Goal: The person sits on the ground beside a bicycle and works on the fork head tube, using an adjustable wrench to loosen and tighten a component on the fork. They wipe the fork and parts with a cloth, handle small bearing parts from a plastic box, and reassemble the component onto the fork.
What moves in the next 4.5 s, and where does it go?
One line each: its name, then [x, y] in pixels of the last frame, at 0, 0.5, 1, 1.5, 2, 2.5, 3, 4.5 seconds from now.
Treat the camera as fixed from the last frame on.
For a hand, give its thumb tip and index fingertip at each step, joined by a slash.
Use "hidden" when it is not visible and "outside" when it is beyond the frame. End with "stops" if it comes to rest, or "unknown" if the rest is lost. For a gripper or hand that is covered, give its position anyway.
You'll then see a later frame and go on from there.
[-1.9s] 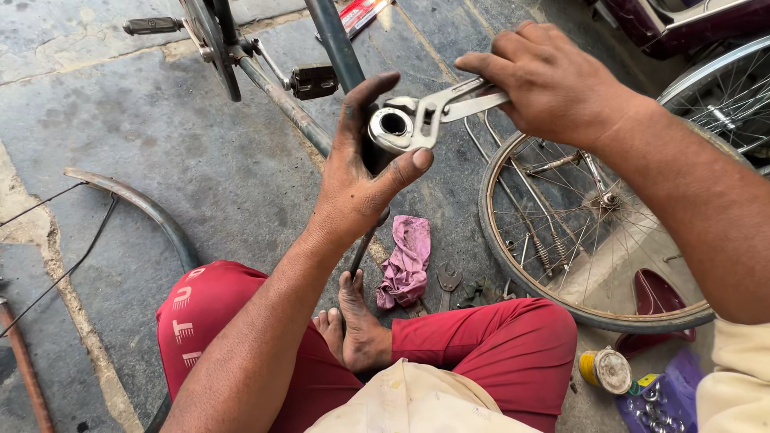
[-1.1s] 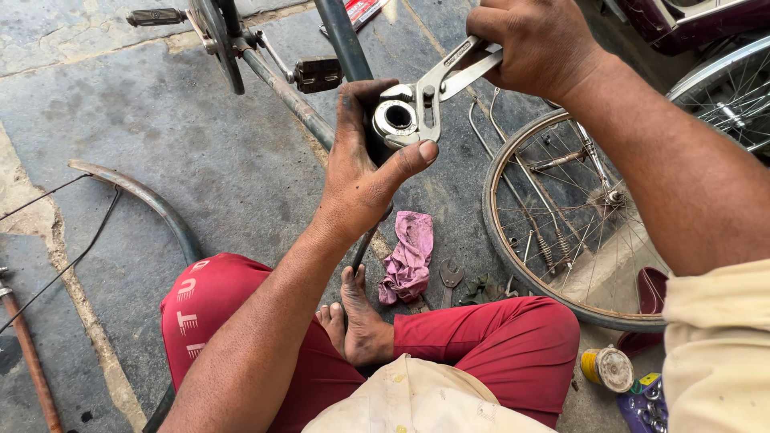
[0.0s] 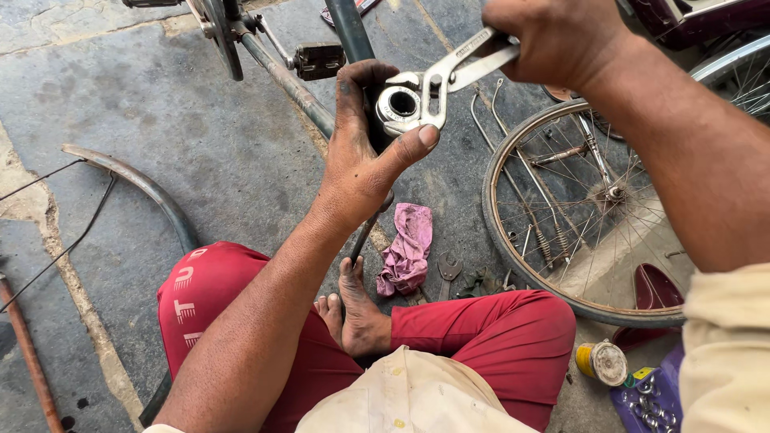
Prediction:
silver slip-joint pliers: [452, 72] [461, 84] [461, 79] [458, 88] [476, 95] [452, 84] [444, 72] [463, 95]
dark green bicycle frame: [351, 30] [350, 25] [350, 31] [346, 26] outside outside [337, 0] [344, 20]
left hand: [432, 138]/[386, 70] [428, 137]/[394, 70] [424, 136]/[393, 63] [422, 134]/[393, 83] [446, 160]/[394, 63] [447, 156]/[397, 59] [446, 150]/[397, 59] [428, 138]/[393, 70]
right hand: [485, 37]/[509, 34] [515, 77]/[509, 50] [515, 60]/[536, 56] [502, 68]/[494, 46] [515, 74]/[498, 39] [483, 65]/[461, 26] [479, 54]/[456, 10] [529, 101]/[552, 76]

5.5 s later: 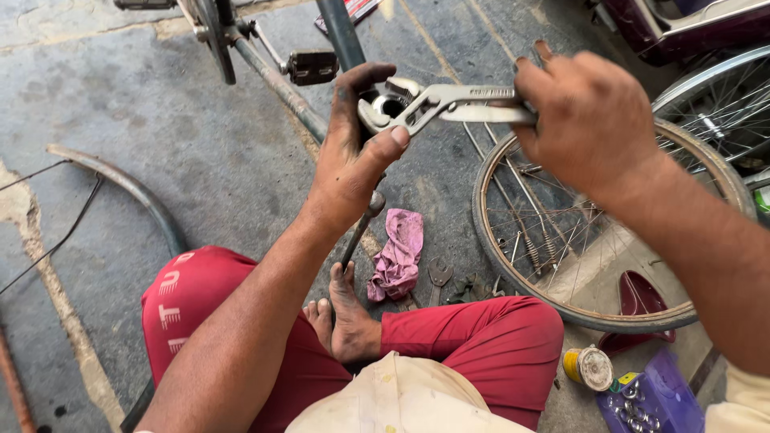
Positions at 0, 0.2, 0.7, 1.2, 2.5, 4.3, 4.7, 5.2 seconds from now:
silver slip-joint pliers: [452, 103] [447, 84] [440, 77] hidden [445, 79] hidden [441, 72] [459, 115]
dark green bicycle frame: [340, 32] [343, 33] [346, 40] [348, 45] [351, 42] [348, 49] [342, 37] [341, 32]
left hand: [406, 134]/[385, 71] [419, 138]/[387, 68] [438, 149]/[391, 67] [439, 148]/[390, 74] [428, 138]/[391, 80] [438, 146]/[396, 74] [439, 144]/[393, 68] [420, 141]/[393, 78]
right hand: [514, 113]/[530, 99] [494, 73]/[496, 56] [485, 33]/[468, 26] unknown

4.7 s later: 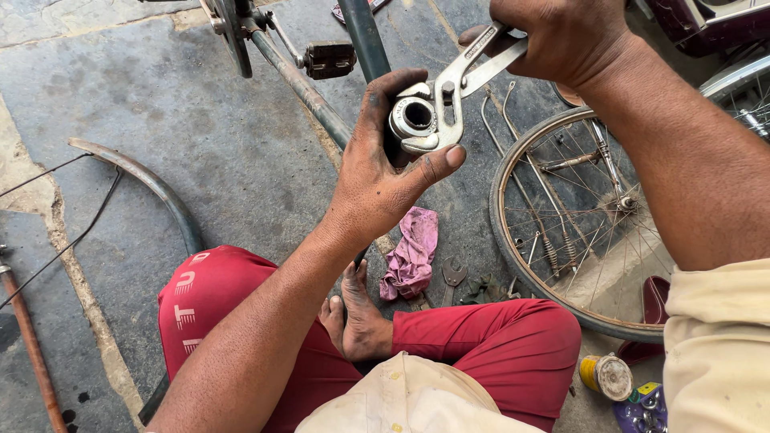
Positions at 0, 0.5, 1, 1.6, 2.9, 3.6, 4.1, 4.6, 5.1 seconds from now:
silver slip-joint pliers: [467, 72] [488, 122] [457, 67] [484, 118] [452, 67] [461, 96] [450, 186] [434, 247] [434, 247]
dark green bicycle frame: [366, 38] [365, 34] [361, 35] [362, 37] [358, 37] [351, 24] [358, 40] [362, 52] [363, 33]
left hand: [464, 155]/[418, 72] [443, 153]/[418, 82] [461, 150]/[402, 79] [444, 154]/[415, 86] [458, 151]/[395, 66] [447, 150]/[399, 69] [443, 150]/[343, 59] [445, 146]/[410, 144] [441, 143]/[416, 133]
right hand: [480, 46]/[517, 31] [557, 130]/[584, 107] [472, 36]/[500, 23] [535, 116]/[556, 95] [459, 41]/[493, 28] [510, 84]/[518, 71] [448, 200]/[462, 201] [456, 180]/[458, 164] [397, 165]/[420, 100]

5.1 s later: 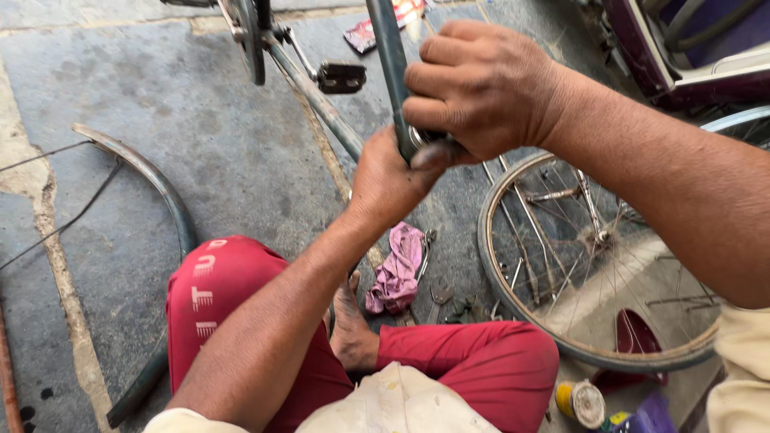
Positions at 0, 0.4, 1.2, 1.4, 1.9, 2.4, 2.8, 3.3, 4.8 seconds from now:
dark green bicycle frame: [390, 48] [382, 19] outside outside outside outside outside outside outside
left hand: [451, 154]/[427, 143] [449, 161]/[432, 147] [450, 156]/[429, 146] [445, 150]/[427, 142] [432, 158]/[422, 149] [429, 162]/[419, 158] [432, 158]/[415, 152] [437, 157]/[420, 149] [432, 157]/[423, 153]
right hand: [412, 167]/[440, 111] [410, 170]/[430, 118] [394, 162]/[428, 116] [400, 145]/[431, 123] [393, 162]/[422, 122] [379, 135]/[432, 137] [390, 144]/[428, 126] [393, 160]/[427, 120] [389, 139]/[432, 127]

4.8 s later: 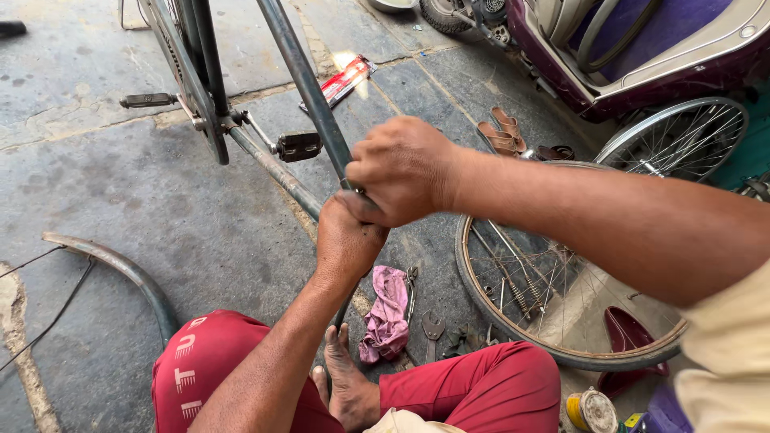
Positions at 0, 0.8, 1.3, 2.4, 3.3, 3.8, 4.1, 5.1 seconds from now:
dark green bicycle frame: [309, 88] [310, 87] [313, 94] [323, 110] [329, 136] [329, 146] [330, 157] [341, 156]
dark bicycle fork: [344, 307] [344, 307] [344, 307] [344, 307] [331, 287] [329, 292] [329, 295] [330, 288]
left hand: [388, 208]/[381, 206] [389, 208]/[381, 203] [391, 206]/[380, 207] [391, 206]/[377, 202] [398, 194]/[368, 200] [394, 203]/[368, 206] [395, 213]/[368, 218] [400, 206]/[372, 213]
right hand: [346, 202]/[380, 185] [349, 191]/[381, 193] [346, 203]/[379, 184] [361, 150]/[385, 156] [324, 261]/[321, 251] [324, 263]/[326, 244] [323, 274]/[323, 264] [409, 306]/[421, 304]

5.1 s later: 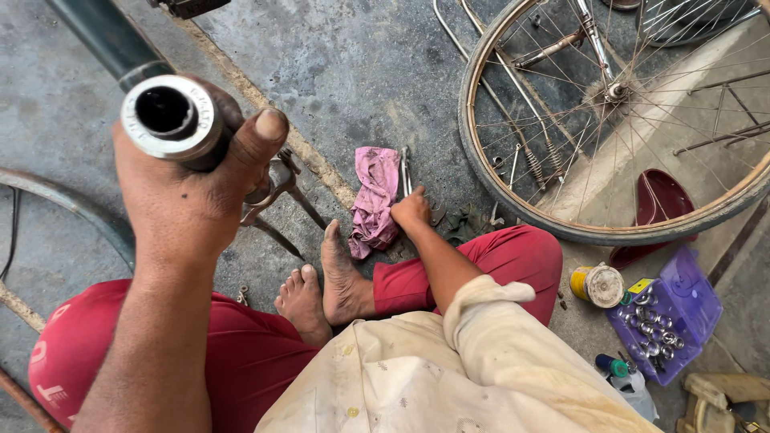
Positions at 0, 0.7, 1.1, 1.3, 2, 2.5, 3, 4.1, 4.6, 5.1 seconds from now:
silver slip-joint pliers: [405, 178] [401, 117] [312, 132] [298, 130] [349, 292] [320, 336] [398, 222] [288, 55] [302, 61] [314, 66]
silver headset ring nut: [171, 117] [171, 117] [171, 117] [171, 117] [171, 117] [171, 117] [171, 117] [213, 111] [203, 116] [190, 122]
dark green bicycle frame: [106, 34] [113, 31] [100, 25] [107, 19] outside outside outside [89, 17] [123, 46] [132, 57]
left hand: [282, 121]/[242, 137] [288, 178]/[254, 116] [289, 195]/[255, 103] [300, 190]/[259, 103] [286, 149]/[252, 139] [277, 151]/[248, 155] [295, 167]/[251, 132] [261, 198]/[260, 93] [245, 188]/[259, 86] [209, 170]/[267, 114]
right hand: [397, 195]/[412, 191] [404, 164]/[387, 129] [434, 149]/[355, 64] [405, 116]/[340, 46] [369, 312]/[352, 291] [374, 332]/[347, 312] [401, 245]/[387, 219] outside unknown

